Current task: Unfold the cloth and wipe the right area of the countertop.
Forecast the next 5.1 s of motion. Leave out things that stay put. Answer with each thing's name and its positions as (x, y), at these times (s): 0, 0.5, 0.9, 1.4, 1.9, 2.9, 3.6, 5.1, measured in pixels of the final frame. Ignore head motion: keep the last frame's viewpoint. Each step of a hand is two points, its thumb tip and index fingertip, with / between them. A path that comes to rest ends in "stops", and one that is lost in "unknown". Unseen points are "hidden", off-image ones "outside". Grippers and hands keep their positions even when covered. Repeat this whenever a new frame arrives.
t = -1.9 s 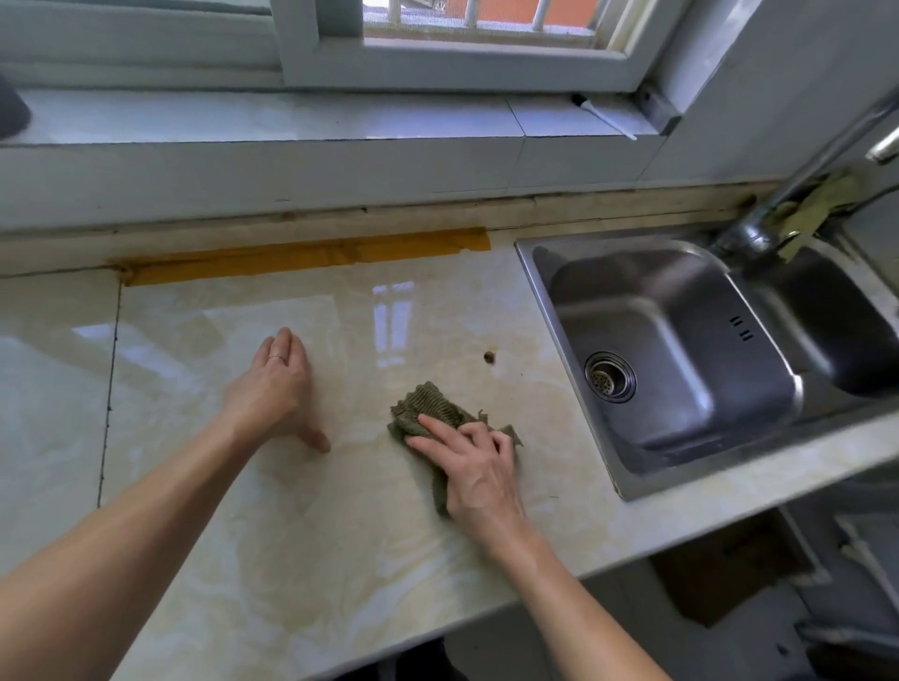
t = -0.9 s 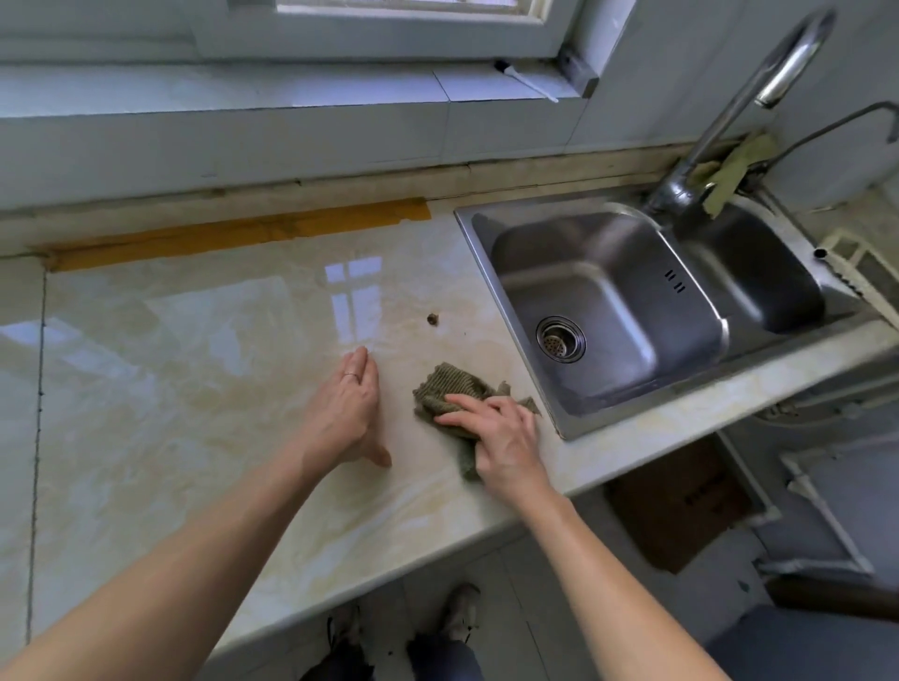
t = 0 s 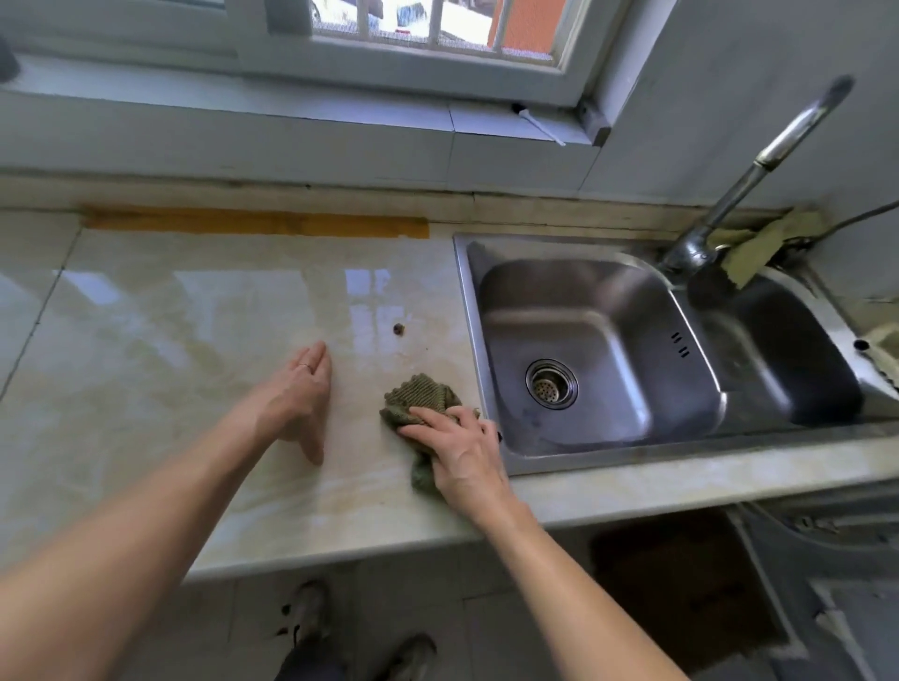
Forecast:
green textured cleaning cloth: (426, 418) (426, 384) (397, 370) (383, 323) (368, 289) (371, 259) (378, 259) (416, 257)
left hand: (332, 460)/(322, 340) (336, 461)/(322, 341) (353, 430)/(328, 338) (344, 381)/(310, 295) (346, 382)/(310, 294) (351, 367)/(313, 286) stops
right hand: (440, 444)/(403, 425) (442, 413)/(406, 391) (409, 397)/(373, 383) (372, 343)/(357, 313) (354, 313)/(341, 274) (360, 274)/(342, 245) (377, 270)/(359, 229) (424, 249)/(437, 234)

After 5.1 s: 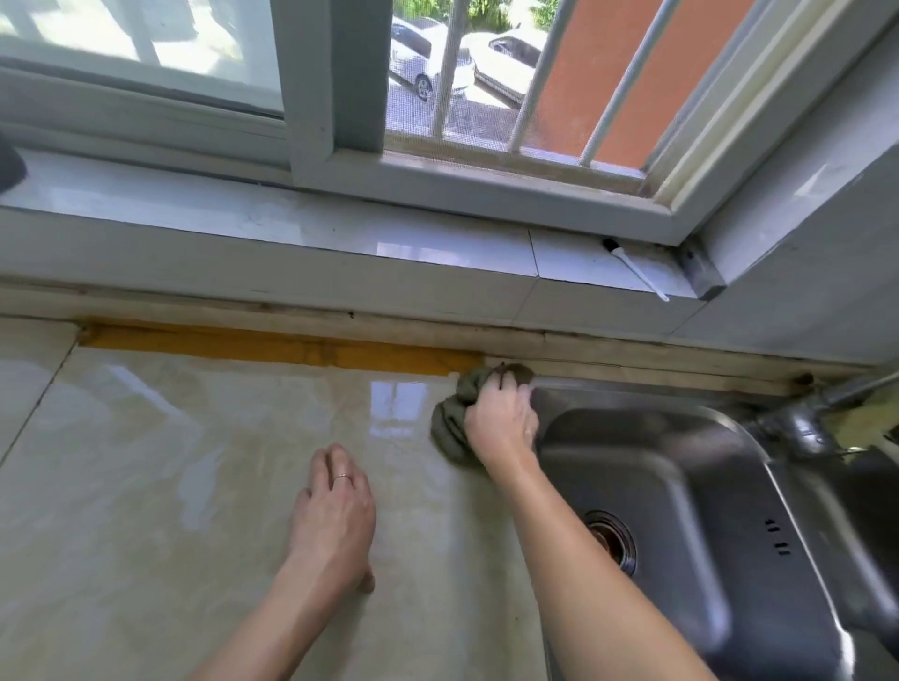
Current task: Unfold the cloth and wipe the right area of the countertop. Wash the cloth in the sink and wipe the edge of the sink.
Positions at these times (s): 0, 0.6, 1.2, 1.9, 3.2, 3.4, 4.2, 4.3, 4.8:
green textured cleaning cloth: (472, 404) (475, 446) (423, 516) (531, 554) (713, 547) (691, 546) (701, 536) (695, 553) (694, 523)
left hand: (380, 575)/(345, 449) (386, 577)/(348, 456) (373, 529)/(344, 444) (519, 569)/(492, 468) (687, 494)/(729, 537) (666, 495)/(693, 536) (699, 485)/(707, 518) (698, 510)/(700, 528) (715, 520)/(740, 529)
right hand: (483, 400)/(499, 377) (497, 452)/(499, 405) (397, 551)/(386, 499) (566, 548)/(548, 504) (710, 507)/(699, 497) (692, 501)/(688, 498) (708, 483)/(700, 476) (699, 507)/(689, 495) (719, 500)/(690, 499)

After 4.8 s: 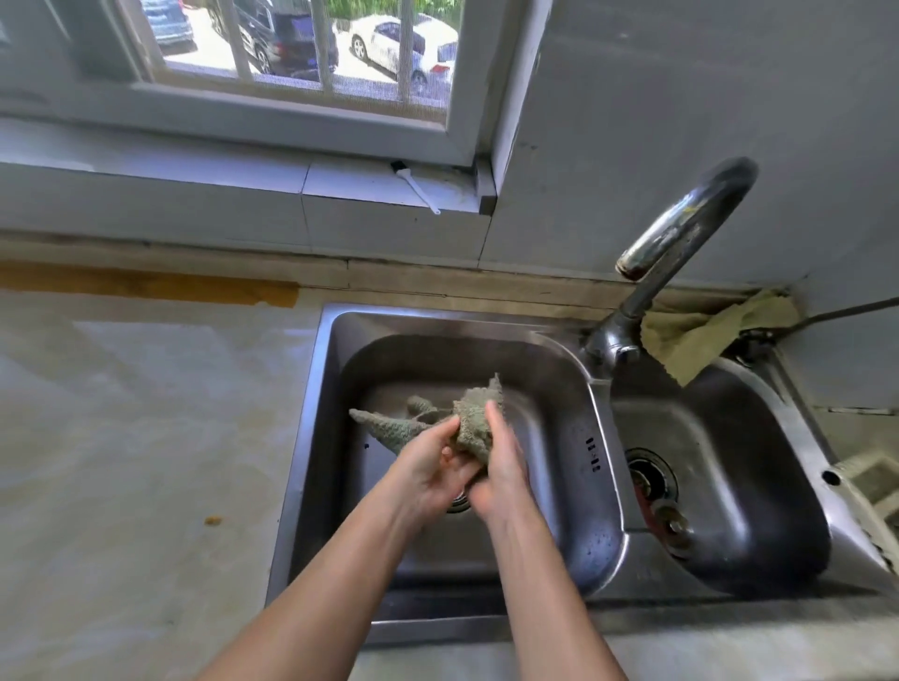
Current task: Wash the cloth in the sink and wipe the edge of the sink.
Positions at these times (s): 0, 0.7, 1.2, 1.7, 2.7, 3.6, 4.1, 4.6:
green textured cleaning cloth: (449, 424) (258, 392) outside (128, 453) outside outside outside (3, 369)
left hand: (465, 419)/(481, 424) (246, 387)/(259, 393) outside outside outside outside outside outside
right hand: (479, 402)/(464, 407) (289, 373)/(255, 368) outside (120, 495)/(92, 446) outside outside outside outside/(10, 351)

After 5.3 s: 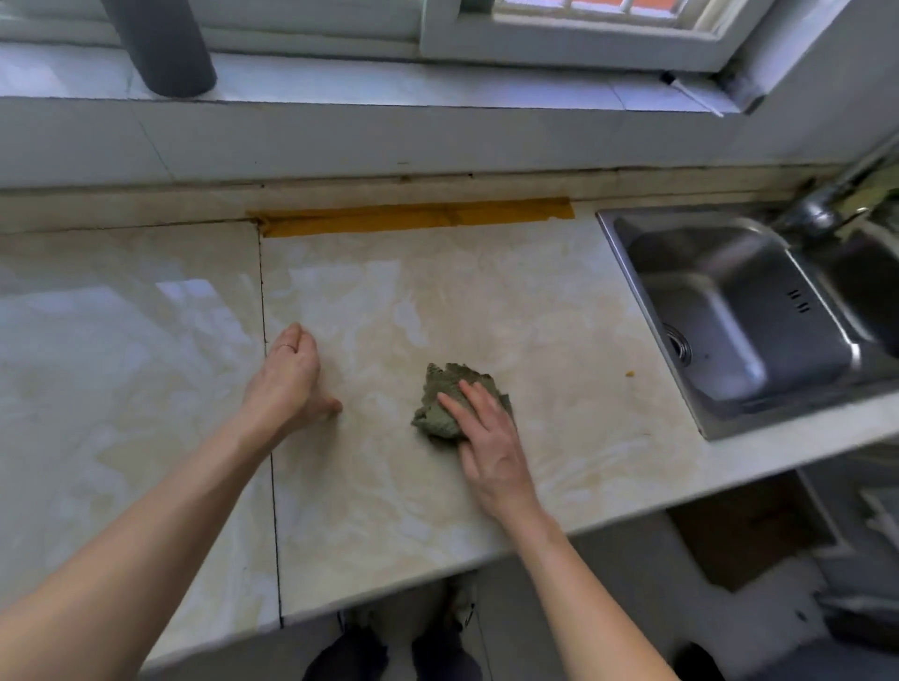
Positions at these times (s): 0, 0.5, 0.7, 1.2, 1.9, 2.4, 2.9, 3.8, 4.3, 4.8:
green textured cleaning cloth: (455, 403) (491, 457) (577, 431) (663, 430) (632, 445) (625, 438) (633, 467) (634, 375) (623, 331) (627, 305)
left hand: (346, 404)/(301, 323) (441, 436)/(420, 357) (498, 453)/(477, 377) (558, 465)/(521, 393) (596, 467)/(538, 374) (627, 492)/(575, 377) (627, 493)/(577, 377) (626, 480)/(580, 371) (597, 396)/(549, 313) (586, 364)/(545, 284)
right hand: (469, 445)/(444, 392) (516, 498)/(478, 455) (600, 472)/(562, 427) (693, 467)/(652, 431) (650, 487)/(622, 445) (635, 462)/(625, 440) (629, 473)/(633, 458) (637, 387)/(632, 365) (596, 345)/(581, 317) (575, 323)/(553, 283)

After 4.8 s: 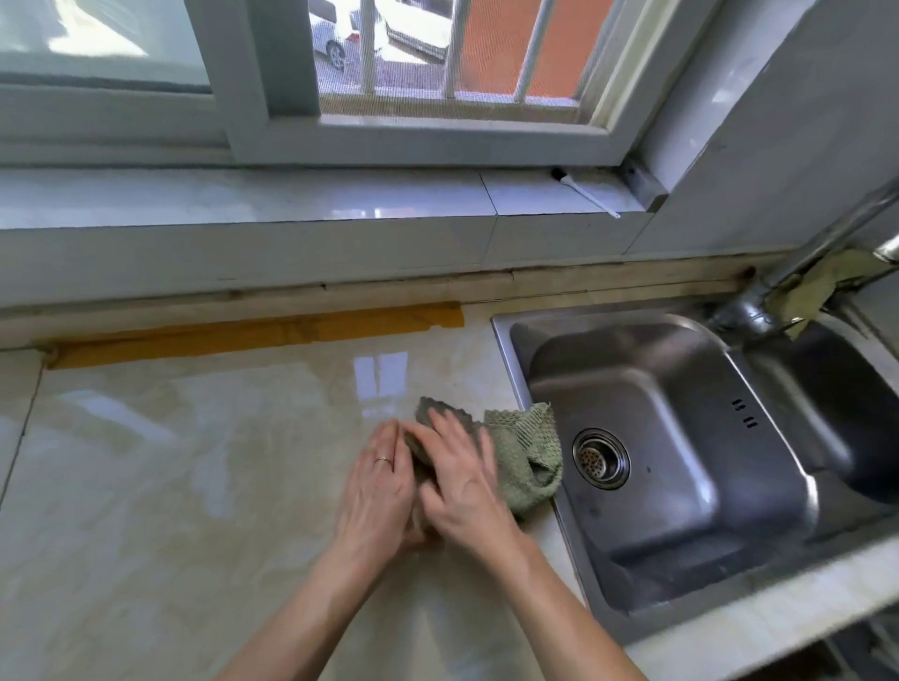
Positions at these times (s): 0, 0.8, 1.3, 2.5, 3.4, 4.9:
green textured cleaning cloth: (499, 451) (490, 390) (521, 487) (578, 578) (593, 595) (724, 544)
left hand: (444, 532)/(401, 421) (446, 528)/(398, 414) (461, 536)/(428, 427) (507, 595)/(471, 511) (547, 597)/(527, 523) (612, 594)/(603, 529)
right hand: (431, 477)/(411, 419) (468, 376)/(477, 336) (490, 482)/(501, 423) (612, 603)/(566, 579) (628, 607)/(588, 588) (763, 544)/(739, 514)

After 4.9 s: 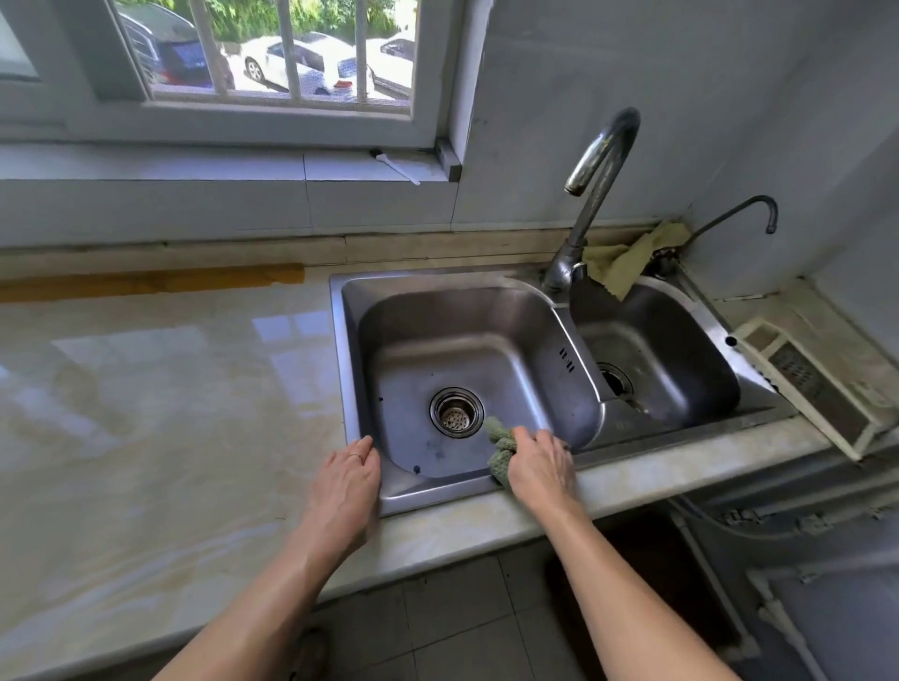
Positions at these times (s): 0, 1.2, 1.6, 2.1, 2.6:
green textured cleaning cloth: (503, 452) (464, 410) (463, 390) (457, 398) (472, 357)
left hand: (373, 481)/(379, 432) (460, 394)/(454, 400) (460, 339)/(460, 346) (456, 367)/(456, 344) (440, 333)/(432, 308)
right hand: (530, 448)/(521, 428) (478, 401)/(480, 369) (518, 382)/(495, 418) (488, 382)/(480, 394) (509, 346)/(522, 321)

